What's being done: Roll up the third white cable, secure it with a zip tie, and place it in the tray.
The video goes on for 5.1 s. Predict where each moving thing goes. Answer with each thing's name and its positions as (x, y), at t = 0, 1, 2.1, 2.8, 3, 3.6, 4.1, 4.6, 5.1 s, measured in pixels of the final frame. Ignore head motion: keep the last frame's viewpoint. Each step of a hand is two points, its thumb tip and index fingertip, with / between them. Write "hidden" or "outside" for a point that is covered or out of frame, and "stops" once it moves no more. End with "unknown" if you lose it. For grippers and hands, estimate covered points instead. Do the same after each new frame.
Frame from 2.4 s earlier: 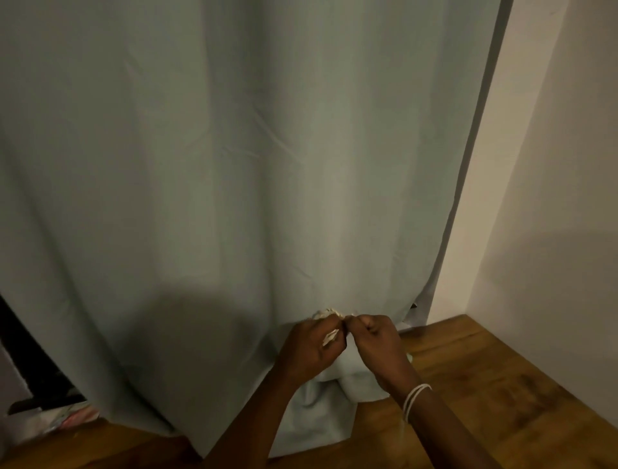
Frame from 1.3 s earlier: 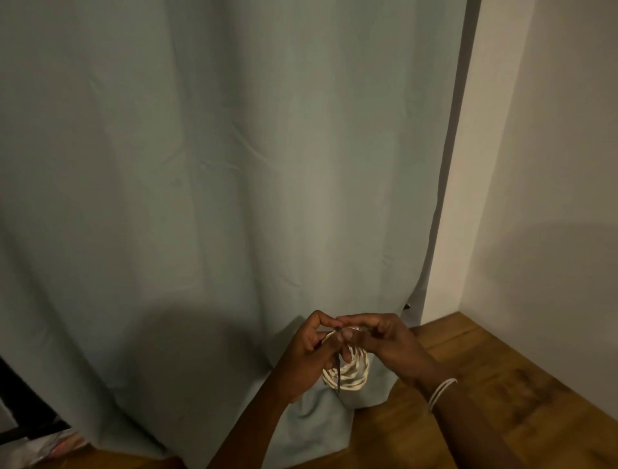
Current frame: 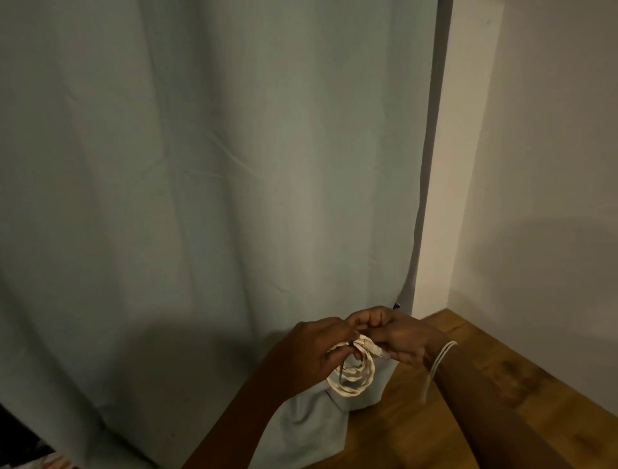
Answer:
coiled white braided cable: (352, 367) (340, 363) (339, 345) (356, 340) (363, 344) (403, 337) (447, 333) (479, 345) (504, 400)
black zip tie: (348, 348) (345, 331) (348, 317) (362, 310) (368, 313) (402, 307) (444, 302) (479, 315) (504, 351)
left hand: (354, 344)/(357, 331) (346, 339)/(346, 328) (348, 329)/(338, 300) (362, 321)/(356, 305) (370, 324)/(362, 309) (401, 317)/(396, 302) (440, 311)/(437, 298) (471, 316)/(473, 308) (493, 342)/(499, 342)
right hand: (352, 338)/(337, 331) (351, 327)/(343, 318) (353, 315)/(349, 316) (374, 305)/(367, 287) (374, 308)/(375, 297) (419, 307)/(409, 304) (453, 318)/(445, 297) (480, 326)/(481, 309) (517, 364)/(512, 340)

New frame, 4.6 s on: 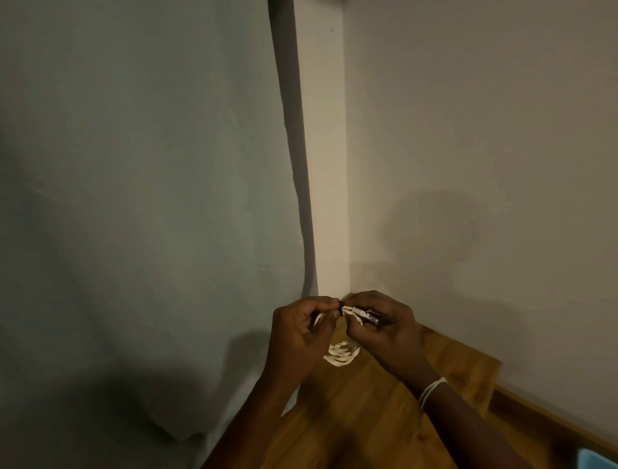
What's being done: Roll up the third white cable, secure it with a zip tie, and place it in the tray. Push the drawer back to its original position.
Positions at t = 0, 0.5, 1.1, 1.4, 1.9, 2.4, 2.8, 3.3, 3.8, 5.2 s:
coiled white braided cable: (341, 337) (354, 391) (545, 423) outside outside outside outside outside outside outside
black zip tie: (341, 308) (353, 342) (534, 382) (606, 411) outside outside outside outside outside outside
wooden drawer: (541, 440) (541, 440) (541, 440) (541, 440) (541, 440) (541, 440) (541, 440) (541, 440) outside outside
left hand: (335, 311)/(337, 301) (346, 334)/(352, 332) (529, 390)/(530, 379) (605, 414)/(606, 415) outside outside outside outside (488, 427)/(489, 416) outside/(441, 456)
right hand: (346, 317)/(344, 301) (365, 350)/(359, 329) (540, 394)/(539, 374) outside outside outside outside outside outside outside

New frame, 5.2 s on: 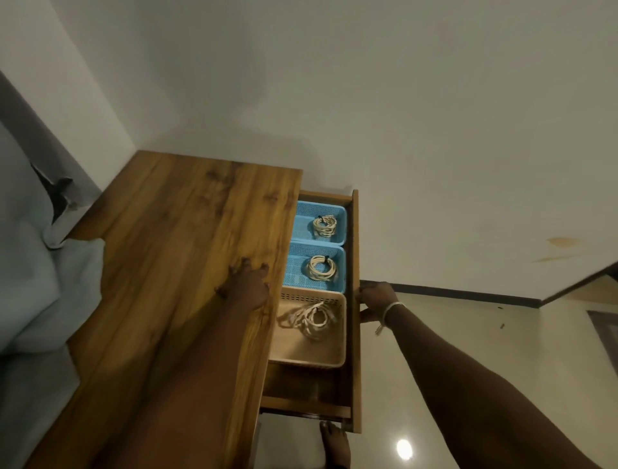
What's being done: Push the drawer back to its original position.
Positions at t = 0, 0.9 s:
right hand: (358, 297)/(356, 293) (279, 276)/(274, 281)

